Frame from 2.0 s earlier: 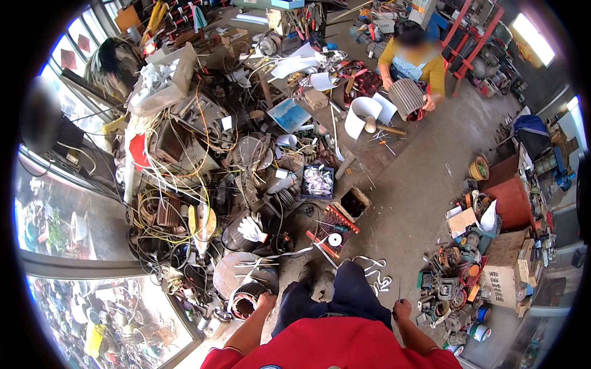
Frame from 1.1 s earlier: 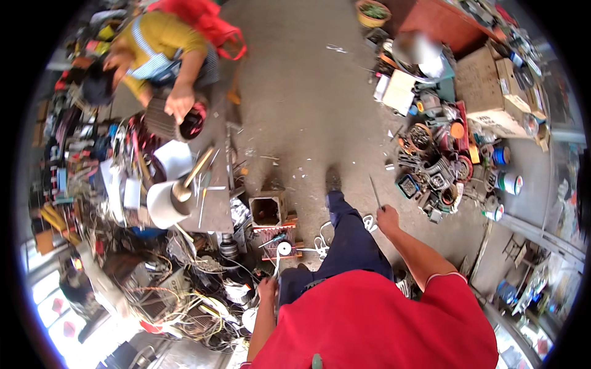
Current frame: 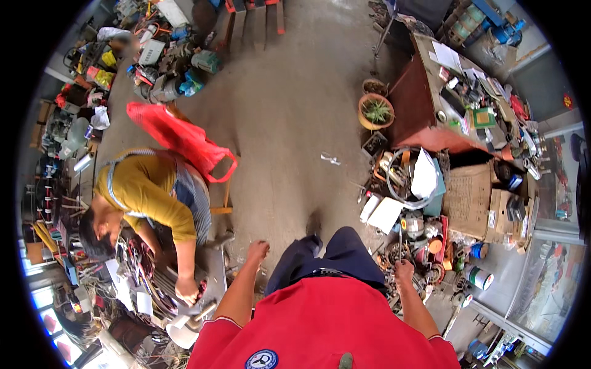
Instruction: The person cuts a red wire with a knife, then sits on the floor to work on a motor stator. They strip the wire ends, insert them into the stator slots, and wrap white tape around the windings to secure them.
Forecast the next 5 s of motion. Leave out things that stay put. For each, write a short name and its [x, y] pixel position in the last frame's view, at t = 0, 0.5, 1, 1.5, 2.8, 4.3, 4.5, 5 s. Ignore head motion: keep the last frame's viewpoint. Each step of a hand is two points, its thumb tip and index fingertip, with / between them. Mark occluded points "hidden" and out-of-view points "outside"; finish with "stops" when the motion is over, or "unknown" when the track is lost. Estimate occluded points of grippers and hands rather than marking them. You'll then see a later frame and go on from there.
metal scissors: [401, 247] [381, 151] [331, 57] [271, 42] [155, 66] [89, 136] [83, 154] [80, 157]
left hand: [267, 245]/[269, 247] [255, 221]/[257, 225] [241, 129]/[242, 134] [172, 65]/[177, 72] [107, 109]/[107, 108] [98, 171]/[100, 170] [104, 165]/[104, 164] [91, 186]/[93, 185]
right hand: [396, 262]/[395, 263] [382, 161]/[382, 164] [338, 66]/[338, 68] [277, 43]/[279, 44] [159, 62]/[161, 61] [90, 132]/[91, 131] [83, 148]/[84, 148] [80, 152]/[81, 151]

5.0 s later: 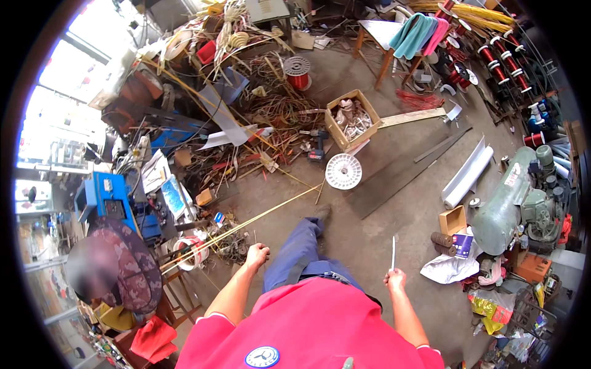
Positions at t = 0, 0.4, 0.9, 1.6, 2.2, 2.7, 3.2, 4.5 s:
metal scissors: [393, 256] [412, 267] [440, 229] [463, 196] [452, 139] [434, 131] [438, 128] [449, 129]
thin red wire strand: hidden hidden hidden hidden hidden [404, 120] [422, 125] [441, 122]
left hand: [268, 249]/[269, 250] [292, 194]/[292, 196] [314, 200]/[314, 201] [375, 158]/[374, 162] [420, 116]/[416, 120] [403, 124]/[401, 121] [416, 124]/[417, 124] [440, 120]/[441, 119]
right hand: [391, 271]/[388, 273] [406, 279]/[405, 280] [435, 240]/[433, 241] [464, 204]/[463, 206] [454, 142]/[451, 143] [435, 132]/[433, 132] [439, 129]/[436, 129] [443, 125]/[442, 126]

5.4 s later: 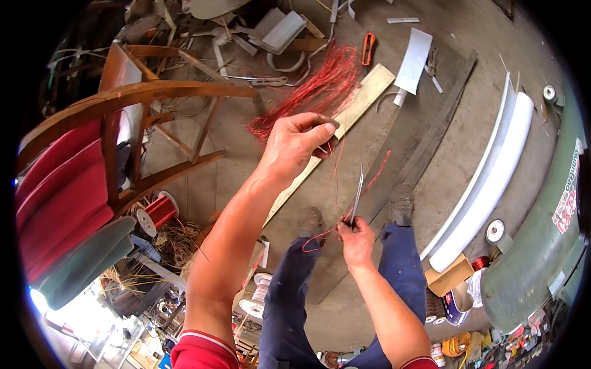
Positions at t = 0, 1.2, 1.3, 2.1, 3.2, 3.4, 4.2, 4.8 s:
metal scissors: [356, 198] [315, 218] [314, 214] hidden outside outside outside outside
thin red wire strand: [335, 161] [295, 177] [295, 179] hidden outside outside outside outside
left hand: [332, 126]/[336, 127] [286, 171]/[290, 168] [285, 173]/[290, 170] outside outside outside outside outside
right hand: [338, 223]/[339, 221] [310, 253]/[299, 243] [308, 250]/[300, 241] unknown

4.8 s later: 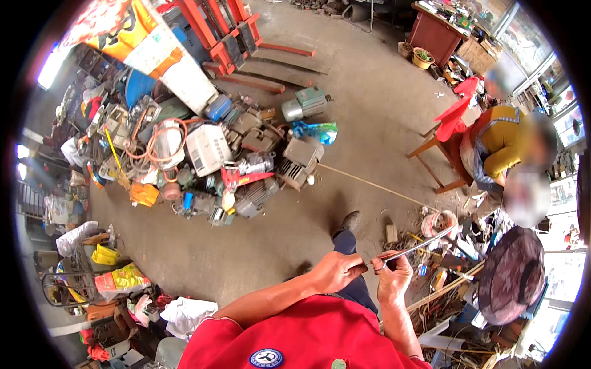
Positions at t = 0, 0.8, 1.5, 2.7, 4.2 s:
metal scissors: [411, 249] [439, 77] [418, 32] [501, 69] [552, 146]
thin red wire strand: [369, 263] hidden hidden [493, 59] [549, 125]
left hand: [362, 270]/[361, 267] [394, 110]/[387, 111] [414, 45]/[413, 48] [494, 56]/[494, 57] [550, 125]/[550, 126]
right hand: [372, 260]/[381, 255] [426, 83]/[428, 83] [426, 43]/[423, 42] [494, 62]/[494, 64] [550, 139]/[549, 140]

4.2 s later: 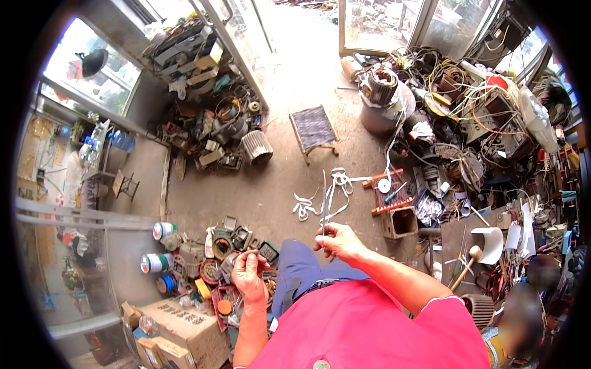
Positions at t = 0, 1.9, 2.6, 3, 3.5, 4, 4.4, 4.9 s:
thin red wire strand: [261, 262] [353, 75] [352, 78] [353, 85] [355, 104] [353, 104] [353, 99] [346, 109]
white cloth tape: [399, 115] [399, 115] [399, 115] [399, 115] [399, 115] [397, 81] [420, 77] [399, 113]
left hand: [251, 254]/[255, 251] [354, 75]/[353, 77] [353, 79]/[353, 80] [349, 83]/[351, 84] [372, 76]/[375, 75] [385, 64]/[387, 66] [391, 50]/[397, 54] [379, 79]/[381, 84]
right hand: [318, 238]/[317, 236] [392, 115]/[390, 117] [374, 102]/[375, 103] [350, 87]/[350, 87] [353, 106]/[353, 106] [353, 103]/[353, 104] [353, 98]/[353, 99] [346, 110]/[346, 110]

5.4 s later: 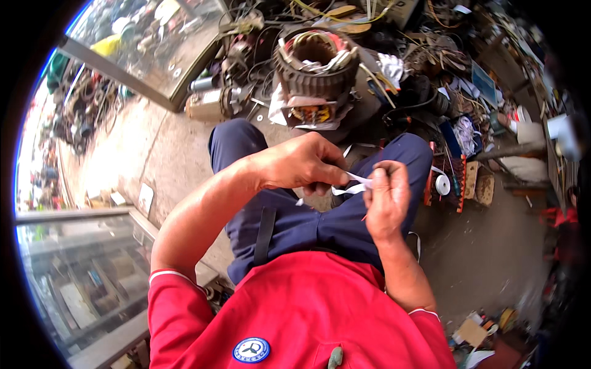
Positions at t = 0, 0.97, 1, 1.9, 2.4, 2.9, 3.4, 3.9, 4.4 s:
thin red wire strand: [371, 205] [337, 172] [337, 171] [324, 188] [325, 194] [340, 170] [285, 168] [281, 166] [277, 171]
white cloth tape: [358, 182] [310, 175] [310, 177] [312, 180] [287, 171] [278, 162] [270, 163] stops
left hand: [348, 180]/[337, 186] [262, 155]/[271, 143] [262, 155]/[272, 143] [298, 163]/[306, 163] [260, 151]/[265, 149] [250, 155]/[258, 156] [254, 160]/[265, 158] [253, 161]/[265, 159] [258, 163]/[263, 159]
right hand: [380, 169]/[376, 168] [341, 177]/[341, 179] [340, 177]/[341, 179] [322, 189]/[324, 188] [324, 192]/[326, 192] [342, 172]/[341, 169] [292, 174]/[289, 166] [289, 172]/[287, 164] [283, 178]/[283, 172]

